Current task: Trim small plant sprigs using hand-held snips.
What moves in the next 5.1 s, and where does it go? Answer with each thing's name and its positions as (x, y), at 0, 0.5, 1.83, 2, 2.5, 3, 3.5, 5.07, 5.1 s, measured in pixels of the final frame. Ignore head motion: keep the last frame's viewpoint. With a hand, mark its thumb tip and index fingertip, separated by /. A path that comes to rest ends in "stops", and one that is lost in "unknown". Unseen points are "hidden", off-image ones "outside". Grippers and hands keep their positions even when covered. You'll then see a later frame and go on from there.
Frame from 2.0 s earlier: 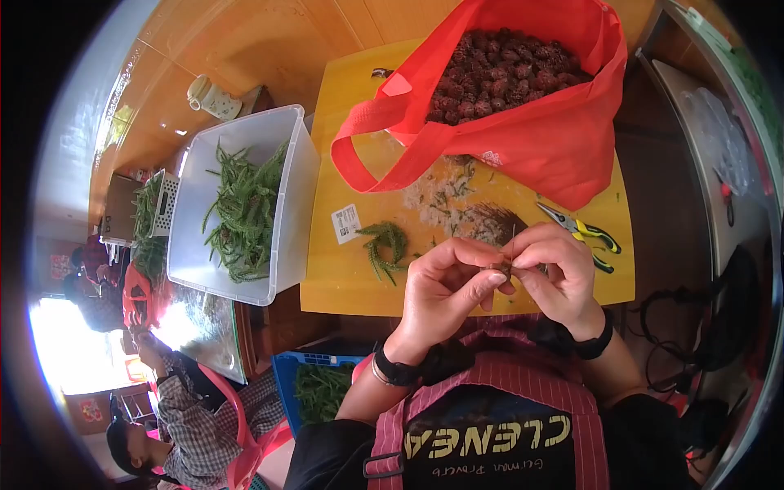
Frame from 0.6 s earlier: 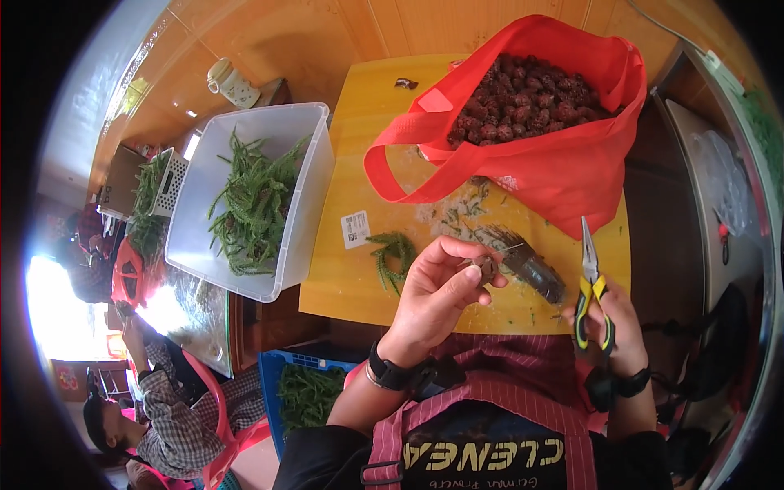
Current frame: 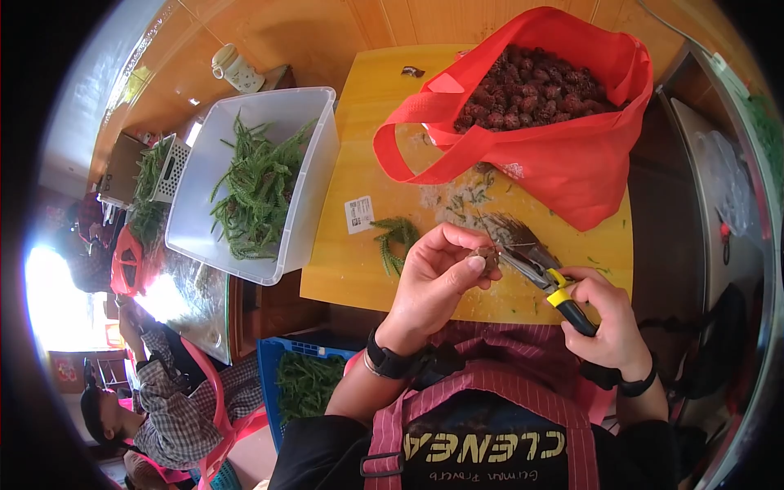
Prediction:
yellow and black pliers: (552, 287) (551, 287) (551, 284) (551, 283) (553, 288) (554, 289) (552, 288) (580, 256) (579, 255)
left hand: (477, 261)/(477, 242) (478, 266)/(477, 250) (486, 255)/(494, 242) (498, 263)/(493, 242) (485, 260)/(483, 234) (479, 258)/(488, 242) (493, 264)/(486, 243) (485, 272)/(474, 248) (490, 276)/(480, 253)
right hand: (569, 320)/(582, 309) (567, 318)/(582, 309) (562, 315)/(572, 307) (563, 313)/(570, 302) (564, 325)/(579, 313) (564, 323)/(579, 310) (564, 313)/(576, 309) (590, 285)/(600, 271) (591, 284)/(600, 269)

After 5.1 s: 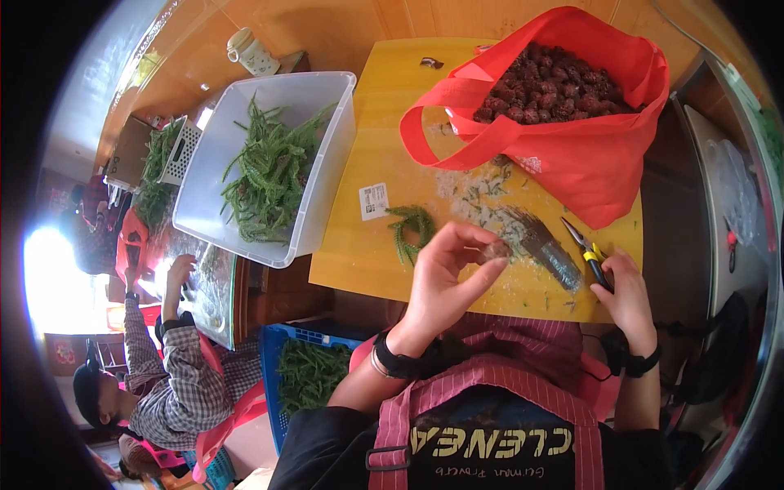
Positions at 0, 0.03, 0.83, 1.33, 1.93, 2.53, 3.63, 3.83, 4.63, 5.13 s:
small wired pine cone: (496, 252) (499, 256) (550, 259) (529, 274) (526, 283) (530, 286) (536, 287) (531, 285) (522, 274) (516, 271)
green conifer sprig: (413, 228) (413, 228) (415, 226) (471, 248) (494, 248) (498, 250) (502, 250) (501, 250) (494, 252) (499, 256)
left hand: (501, 263)/(490, 239) (505, 267)/(496, 244) (425, 240)/(411, 221) (461, 260)/(461, 215) (491, 275)/(492, 217) (482, 249)/(496, 228) (498, 254)/(499, 236) (489, 251)/(485, 230) (484, 255)/(479, 246) (499, 268)/(488, 262)
right hand: (599, 283)/(609, 270) (600, 282)/(609, 267) (549, 261)/(553, 242) (530, 281)/(523, 259) (520, 298)/(518, 273) (513, 303)/(520, 273) (522, 298)/(531, 263) (515, 298)/(528, 267) (517, 286)/(521, 257) (508, 279)/(533, 242)

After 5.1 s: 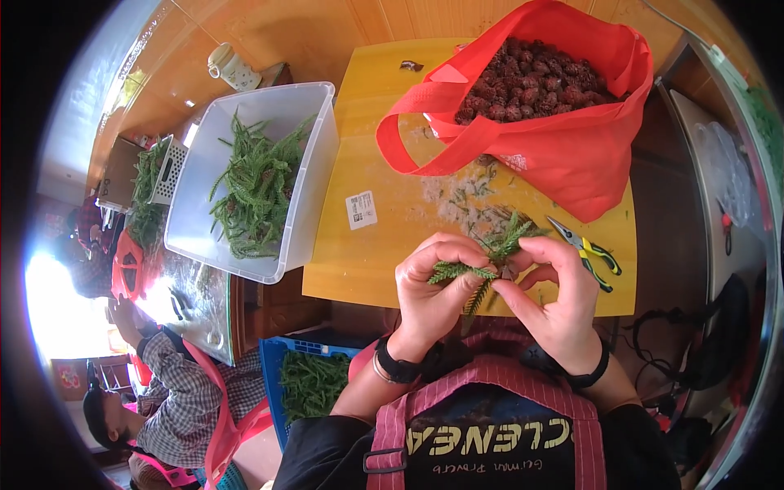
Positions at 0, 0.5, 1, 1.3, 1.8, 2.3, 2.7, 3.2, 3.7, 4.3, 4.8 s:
green conifer sprig: (486, 260) (486, 262) (487, 266) (486, 274) (499, 283) (501, 303) (508, 305) (513, 316) (509, 299) (518, 295) (525, 296)
left hand: (490, 271)/(477, 265) (490, 275)/(483, 263) (491, 282)/(489, 268) (496, 294)/(485, 277) (497, 300)/(489, 288) (503, 315)/(500, 300) (511, 318)/(506, 300) (515, 332)/(518, 314) (516, 312)/(508, 297) (519, 305)/(509, 284) (521, 310)/(509, 285)
right hand: (499, 281)/(522, 243) (500, 285)/(500, 231) (498, 285)/(507, 247) (503, 291)/(502, 246) (524, 292)/(511, 253) (519, 317)/(511, 263) (531, 308)/(519, 281) (536, 313)/(546, 295) (528, 297)/(548, 286) (543, 286)/(531, 266) (548, 282)/(530, 265)

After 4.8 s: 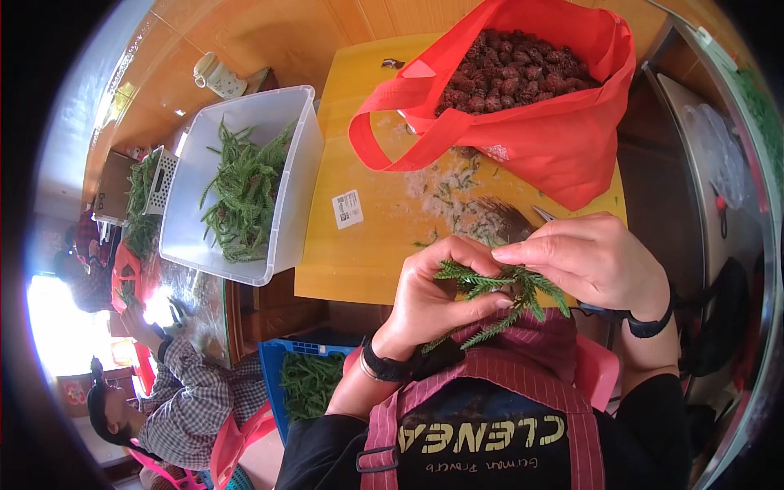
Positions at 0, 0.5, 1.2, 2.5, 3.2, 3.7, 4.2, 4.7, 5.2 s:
yellow and black pliers: (545, 216) (545, 216) (571, 236) (565, 272) (573, 267) (568, 268) (564, 268) (560, 269) (567, 264)
small wired pine cone: hidden hidden (479, 272) (483, 290) (476, 286) (471, 283) (473, 288) (475, 295) hidden
green conifer sprig: (506, 287) (505, 282) (491, 268) (496, 284) (488, 264) (485, 280) (487, 288) (489, 297) (483, 231)
left hand: (503, 301)/(489, 276) (515, 287)/(498, 268) (465, 274)/(460, 246) (477, 286)/(468, 264) (483, 274)/(472, 260) (465, 270)/(459, 257) (466, 279)/(461, 262) (474, 289)/(469, 267) (479, 284)/(487, 266)
right hand: (529, 272)/(507, 255) (527, 264)/(527, 245) (582, 266)/(591, 246) (573, 295)/(592, 282) (584, 308)/(594, 285) (581, 308)/(579, 282) (572, 301)/(573, 282) (563, 294)/(579, 278) (576, 289)/(597, 285)

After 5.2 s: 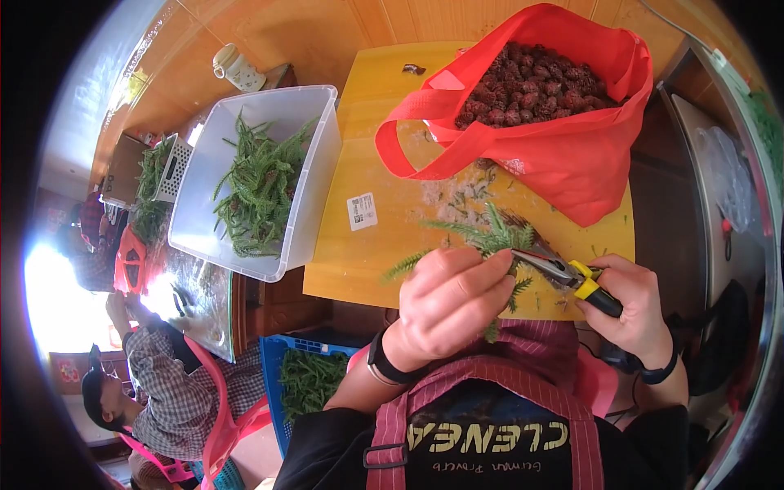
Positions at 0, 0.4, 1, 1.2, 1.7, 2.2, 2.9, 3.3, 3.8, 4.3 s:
yellow and black pliers: (577, 279) (581, 285) (571, 245) (545, 228) stops
green conifer sprig: (500, 243) (499, 280) (504, 303) (512, 311) (512, 303) (524, 299) (520, 294) (522, 304) (522, 312) (515, 315)
left hand: (492, 294)/(503, 277) (503, 285)/(487, 272) (502, 293)/(480, 276) (509, 307)/(491, 287) (517, 311)/(500, 295) (509, 303)/(506, 282) (531, 302)/(523, 260) (518, 307)/(522, 281) (522, 322)/(524, 292) (514, 326)/(515, 298)
right hand: (584, 304)/(604, 300) (591, 326)/(594, 304) (583, 267)/(591, 253) (542, 312)/(539, 277) (533, 289)/(543, 280) (542, 283)/(552, 257) (539, 294)/(553, 239) (558, 312)/(557, 238) (541, 300)/(536, 279) (550, 293)/(535, 271)

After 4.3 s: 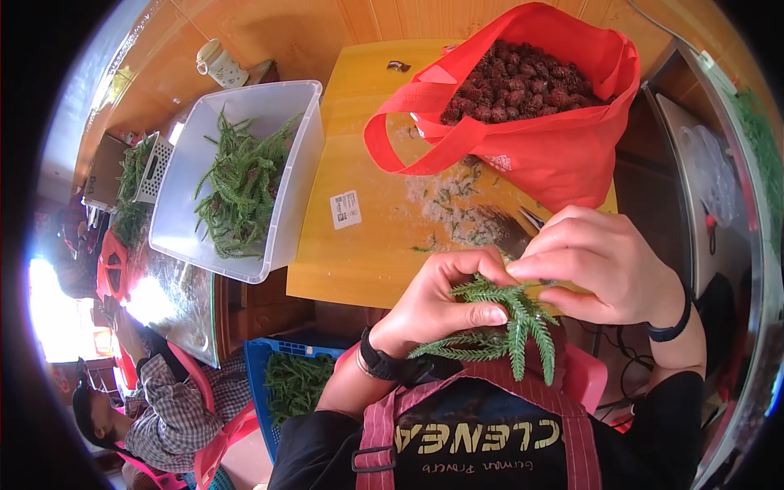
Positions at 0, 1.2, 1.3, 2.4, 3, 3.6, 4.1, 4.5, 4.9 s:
yellow and black pliers: (534, 220) (534, 220) (534, 220) (534, 220) (554, 236) (583, 236) (556, 275) stops
green conifer sprig: (508, 310) (512, 302) (512, 301) (510, 280) (500, 269) (491, 291) (487, 303) (479, 313) (473, 322)
left hand: (507, 321)/(507, 293) (514, 310)/(510, 281) (511, 308)/(513, 282) (509, 291)/(512, 261) (499, 265)/(498, 241) (487, 263)/(492, 267) (492, 270)/(500, 273) (488, 269)/(487, 286) (492, 285)/(487, 304)
right hand: (543, 287)/(529, 265) (542, 281)/(546, 262) (541, 286)/(544, 264) (548, 269)/(553, 254) (572, 268)/(577, 248) (590, 264)/(599, 265) (568, 307)/(578, 298) (558, 308)/(578, 294) (560, 301)/(578, 287)

